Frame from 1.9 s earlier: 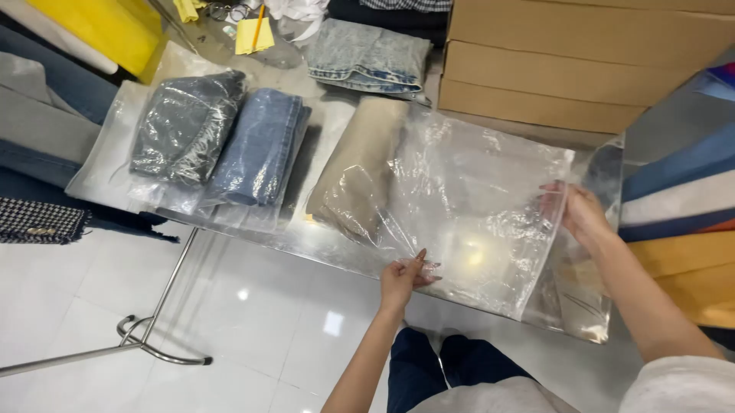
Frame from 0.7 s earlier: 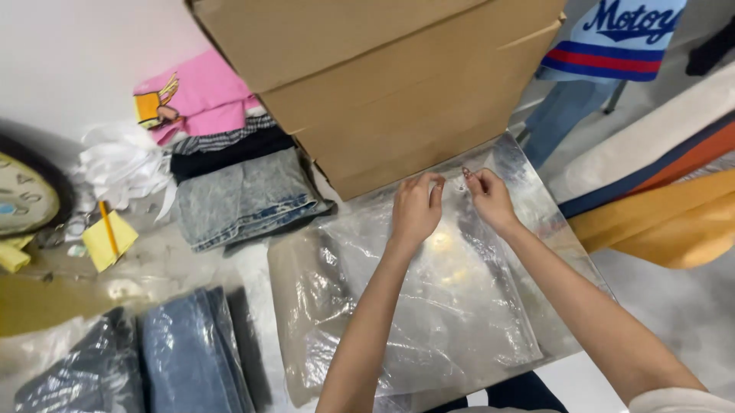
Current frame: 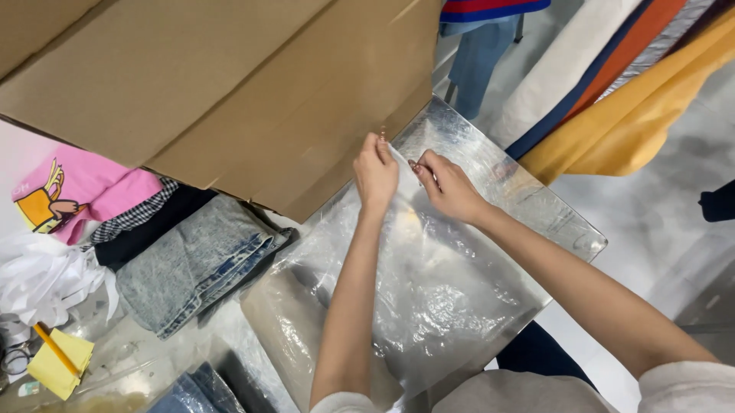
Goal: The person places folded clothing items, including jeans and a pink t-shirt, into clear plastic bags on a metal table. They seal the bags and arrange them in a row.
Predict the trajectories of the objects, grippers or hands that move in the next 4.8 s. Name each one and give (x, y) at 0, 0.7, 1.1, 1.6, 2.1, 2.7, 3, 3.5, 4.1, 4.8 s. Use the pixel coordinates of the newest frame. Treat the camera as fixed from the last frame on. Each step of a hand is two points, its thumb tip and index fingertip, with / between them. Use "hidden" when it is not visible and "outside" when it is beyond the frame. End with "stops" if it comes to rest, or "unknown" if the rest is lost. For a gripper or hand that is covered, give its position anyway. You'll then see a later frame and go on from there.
clear plastic bag with folded beige garment: (385, 301) (381, 282) (389, 281) (390, 289) (401, 312) (395, 310) (395, 313) (385, 338) (380, 365) (366, 361)
left hand: (377, 142)/(383, 146) (368, 122)/(373, 128) (389, 124)/(395, 130) (381, 166)/(371, 147) (320, 404)/(327, 403) (401, 397)/(410, 387) (381, 396)/(388, 391) outside outside outside
right hand: (418, 170)/(421, 174) (534, 257)/(533, 262) (538, 271)/(537, 275) (460, 187)/(459, 186) (489, 202)/(495, 205) (336, 219)/(333, 215) (357, 242)/(359, 235) (384, 259)/(382, 261) (372, 255)/(373, 253) (353, 256)/(347, 256)

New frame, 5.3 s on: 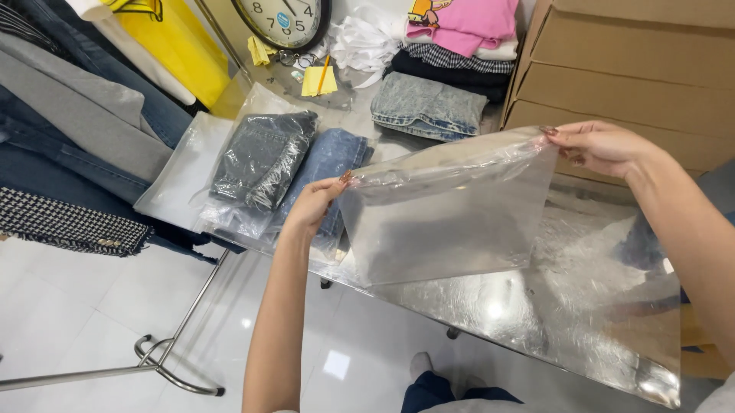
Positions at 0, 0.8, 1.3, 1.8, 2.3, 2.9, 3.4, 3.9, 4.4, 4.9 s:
clear plastic bag with folded beige garment: (446, 195) (452, 127) (473, 216) (490, 239) (482, 237) (489, 245) (496, 252) (498, 251) (494, 251) (489, 254)
left hand: (345, 185)/(352, 184) (351, 161)/(359, 171) (417, 259)/(413, 285) (453, 320)/(455, 316) (398, 219)/(397, 214) (437, 198)/(437, 203) (429, 201)/(430, 206) (427, 204)/(418, 207) (417, 210)/(417, 212) (442, 198)/(437, 200)
right hand: (549, 139)/(536, 143) (556, 89)/(553, 94) (567, 197)/(569, 207) (577, 208)/(582, 237) (527, 192)/(525, 188) (464, 220)/(472, 231) (465, 235)/(481, 248) (454, 242)/(462, 254) (428, 271)/(440, 277) (462, 230)/(471, 232)

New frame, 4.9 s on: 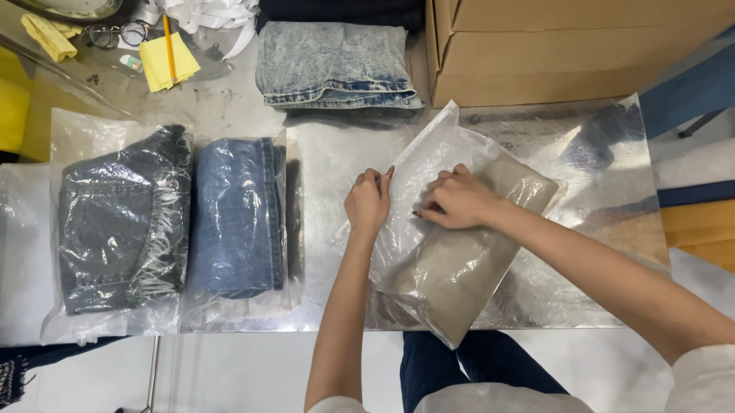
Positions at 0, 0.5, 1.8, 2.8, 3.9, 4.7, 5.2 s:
left hand: (385, 178)/(379, 181) (395, 177)/(383, 164) (423, 240)/(426, 208) (399, 234)/(400, 223) (421, 233)/(411, 207) (450, 353)/(429, 291) (425, 325)/(411, 271)
right hand: (422, 217)/(431, 212) (449, 192)/(456, 187) (415, 153)/(436, 118) (458, 166)/(448, 140) (443, 253)/(432, 242) (568, 211)/(525, 181) (539, 188)/(497, 158)

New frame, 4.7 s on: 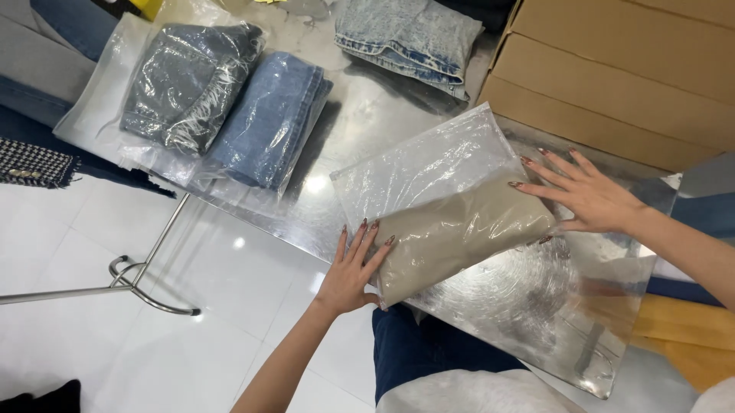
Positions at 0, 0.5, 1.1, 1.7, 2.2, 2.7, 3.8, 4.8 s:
clear plastic bag with folded beige garment: (448, 216) (447, 203) (425, 187) (423, 192) (422, 184) (420, 186) (264, 127) (246, 112)
left hand: (388, 309)/(392, 242) (374, 267)/(384, 219) (351, 198)/(355, 206) (348, 204)/(351, 212) (350, 203)/(329, 223) (345, 201)/(341, 222) (193, 170)/(207, 180) (201, 151)/(198, 158)
right hand: (552, 238)/(518, 186) (531, 201)/(508, 160) (486, 126)/(486, 134) (479, 124)/(489, 130) (483, 115)/(501, 130) (460, 139)/(487, 145) (315, 47)/(336, 43) (257, 21)/outside

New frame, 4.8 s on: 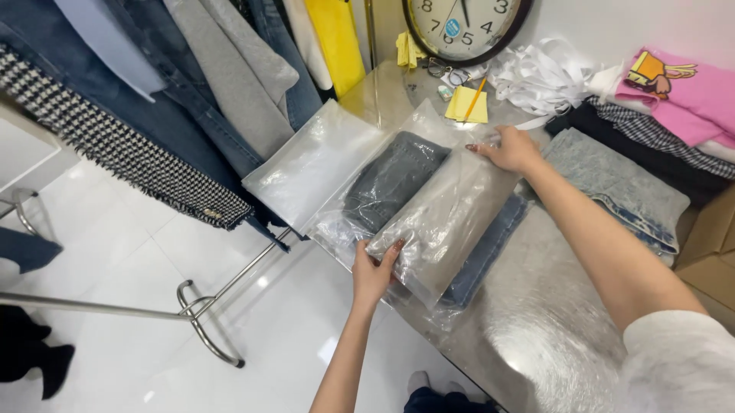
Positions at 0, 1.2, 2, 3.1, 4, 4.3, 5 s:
clear plastic bag with folded beige garment: (446, 220) (461, 206) (447, 212) stops
clear plastic zip bag: (316, 163) (317, 161) (319, 111) outside outside (621, 377) (636, 378)
left hand: (396, 246)/(381, 246) (335, 215)/(324, 195) (337, 191)/(347, 163) (606, 337)/(588, 333) (554, 306)/(551, 306) (513, 272)/(500, 260) (535, 229)/(528, 215)
right hand: (472, 145)/(494, 129) (423, 192)/(423, 172) (412, 185)/(410, 168) outside outside outside (632, 210)/(590, 236)

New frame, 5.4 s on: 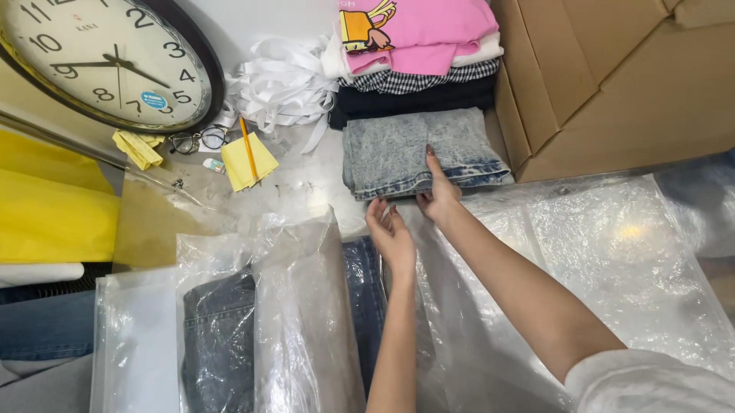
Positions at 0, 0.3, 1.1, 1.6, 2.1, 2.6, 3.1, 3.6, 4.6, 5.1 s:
clear plastic zip bag: (557, 298) (557, 298) (557, 298) (557, 298) (557, 298) (545, 295) (541, 292) (549, 309) (549, 347) (691, 375)
folded acid-wash jeans: (423, 153) (428, 156) (511, 241) (635, 277) outside outside outside outside outside (651, 330)
left hand: (393, 215)/(374, 199) (391, 202)/(370, 178) (480, 207)/(449, 195) (619, 240)/(552, 228) outside/(724, 270) (677, 267)/(627, 263) (643, 275)/(637, 277) (640, 291)/(632, 284) (637, 320)/(635, 312) outside
right hand: (424, 146)/(443, 184) (431, 149)/(461, 176) (540, 210)/(529, 205) (648, 248)/(638, 219) outside outside outside outside/(723, 289) outside/(717, 362) (647, 299)/(630, 276)

